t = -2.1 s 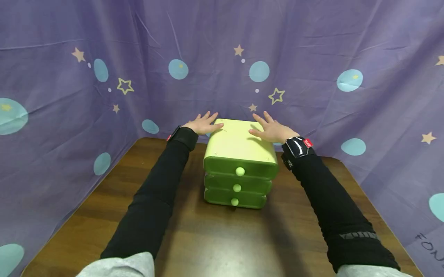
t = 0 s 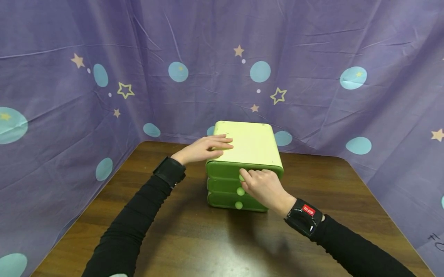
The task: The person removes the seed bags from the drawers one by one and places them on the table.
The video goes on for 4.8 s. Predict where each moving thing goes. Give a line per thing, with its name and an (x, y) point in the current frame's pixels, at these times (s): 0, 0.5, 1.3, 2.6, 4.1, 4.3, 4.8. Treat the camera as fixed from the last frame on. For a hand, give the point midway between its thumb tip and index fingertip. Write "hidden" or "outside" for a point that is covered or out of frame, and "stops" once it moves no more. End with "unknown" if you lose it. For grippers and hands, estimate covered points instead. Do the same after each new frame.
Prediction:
green plastic drawer with round knob: (241, 172) (242, 182) (244, 199) (246, 231) stops
right hand: (249, 180) (248, 191) (248, 209) (252, 241) (261, 184) (261, 182) (257, 183)

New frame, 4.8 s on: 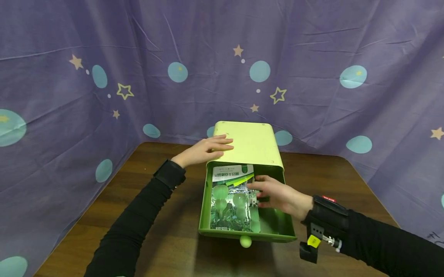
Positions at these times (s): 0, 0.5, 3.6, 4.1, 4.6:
green leafy vegetable seed bag: (233, 199) (235, 197) (313, 185) (306, 200) hidden
right hand: (258, 183) (252, 196) (335, 186) (325, 200) unknown

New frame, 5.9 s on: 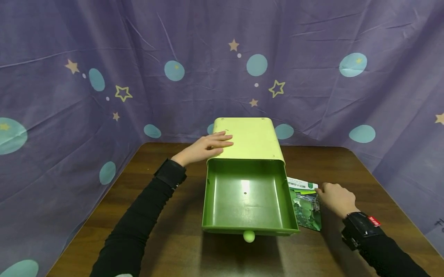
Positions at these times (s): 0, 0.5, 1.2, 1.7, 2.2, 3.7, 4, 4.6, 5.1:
green plastic drawer with round knob: (250, 229) (250, 229) (250, 229) (250, 229) (249, 227) (245, 163) stops
green leafy vegetable seed bag: (304, 204) (303, 191) stops
right hand: (326, 195) (310, 166) (249, 264) (243, 249) (252, 239) (249, 176) (249, 175) (249, 175) (242, 184)

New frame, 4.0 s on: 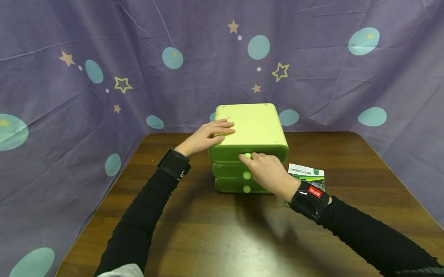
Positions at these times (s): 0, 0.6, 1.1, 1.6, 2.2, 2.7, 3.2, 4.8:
green plastic drawer with round knob: (247, 172) (247, 172) (247, 172) (246, 172) (247, 178) (248, 194) (250, 213) (251, 231)
left hand: (235, 134) (234, 134) (235, 138) (236, 146) stops
right hand: (252, 165) (252, 165) (245, 174) (252, 180) (252, 185) (255, 203) (258, 224) (256, 245)

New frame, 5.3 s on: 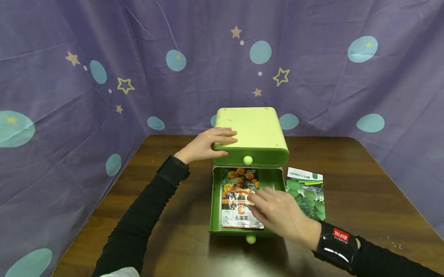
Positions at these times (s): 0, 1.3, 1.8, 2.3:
right hand: (251, 204) (252, 190) (250, 196) (255, 191)

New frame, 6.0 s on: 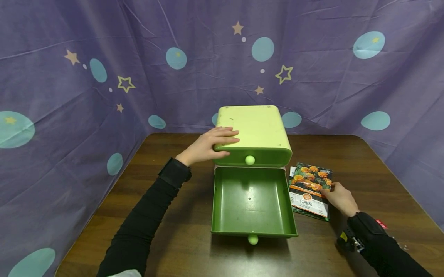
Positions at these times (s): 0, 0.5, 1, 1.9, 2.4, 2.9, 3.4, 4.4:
green plastic drawer with round knob: (253, 234) (253, 234) (253, 234) (253, 234) (254, 234) (255, 231) (255, 212) (251, 176)

